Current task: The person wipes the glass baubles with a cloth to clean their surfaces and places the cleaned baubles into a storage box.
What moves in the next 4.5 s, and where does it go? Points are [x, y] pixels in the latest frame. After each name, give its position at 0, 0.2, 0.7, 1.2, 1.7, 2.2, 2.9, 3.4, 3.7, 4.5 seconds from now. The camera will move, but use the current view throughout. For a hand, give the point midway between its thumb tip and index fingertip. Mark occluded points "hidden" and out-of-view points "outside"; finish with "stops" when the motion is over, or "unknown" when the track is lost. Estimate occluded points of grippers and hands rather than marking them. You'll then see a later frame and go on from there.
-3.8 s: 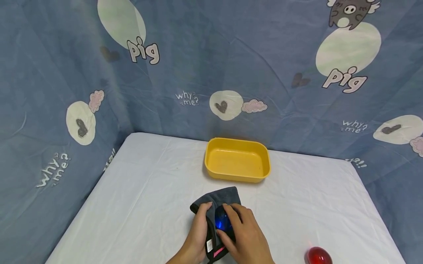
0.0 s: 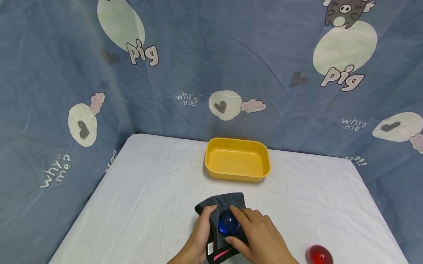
blue glass bauble: [229, 222] [229, 225] [229, 226] [228, 223] [227, 223] [230, 225] [228, 226] [229, 227] [227, 226] [219, 227]
left hand: [219, 207] [222, 209] [223, 211] [219, 208] [216, 209] [219, 211] [217, 209] [219, 211] [215, 210] [207, 209]

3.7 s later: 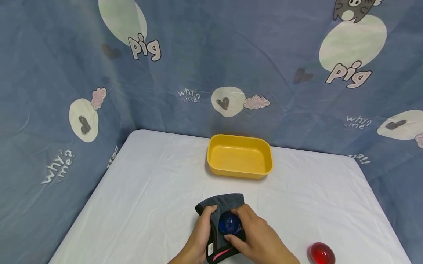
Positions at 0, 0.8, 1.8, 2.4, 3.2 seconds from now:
dark gray cleaning cloth: [220, 222] [216, 221] [210, 219] [214, 218] [215, 219]
blue glass bauble: [229, 224] [221, 225] [239, 158] [241, 161] [240, 163]
left hand: [217, 207] [209, 207] [194, 203] [197, 208] [197, 208]
right hand: [221, 223] [215, 220] [235, 157] [234, 159] [233, 162]

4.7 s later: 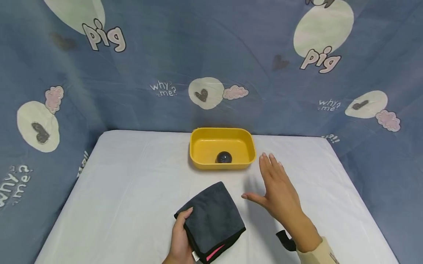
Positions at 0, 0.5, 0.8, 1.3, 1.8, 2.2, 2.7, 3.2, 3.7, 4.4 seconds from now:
dark gray cleaning cloth: [213, 221] [213, 222] [214, 223] [213, 223] [213, 224] [211, 224] [204, 218] [204, 217] stops
red glass bauble: hidden [303, 227] [303, 227] [306, 233] [261, 216] [227, 215] [213, 220] [214, 215] stops
left hand: [193, 204] [193, 203] [194, 204] [189, 201] [190, 201] [198, 202] [202, 203] stops
right hand: [246, 176] [283, 206] [288, 218] [296, 230] [251, 210] [216, 210] [204, 220] [206, 212] [204, 213] [204, 209]

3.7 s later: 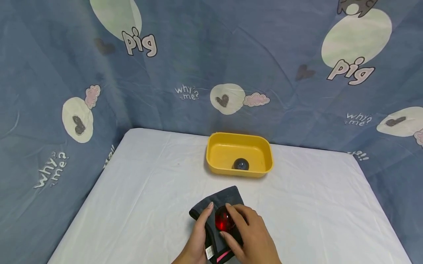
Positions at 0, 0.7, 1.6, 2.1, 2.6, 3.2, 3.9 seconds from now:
left hand: [216, 206] [218, 205] [207, 199] [208, 199] [206, 197] [207, 198] [216, 202]

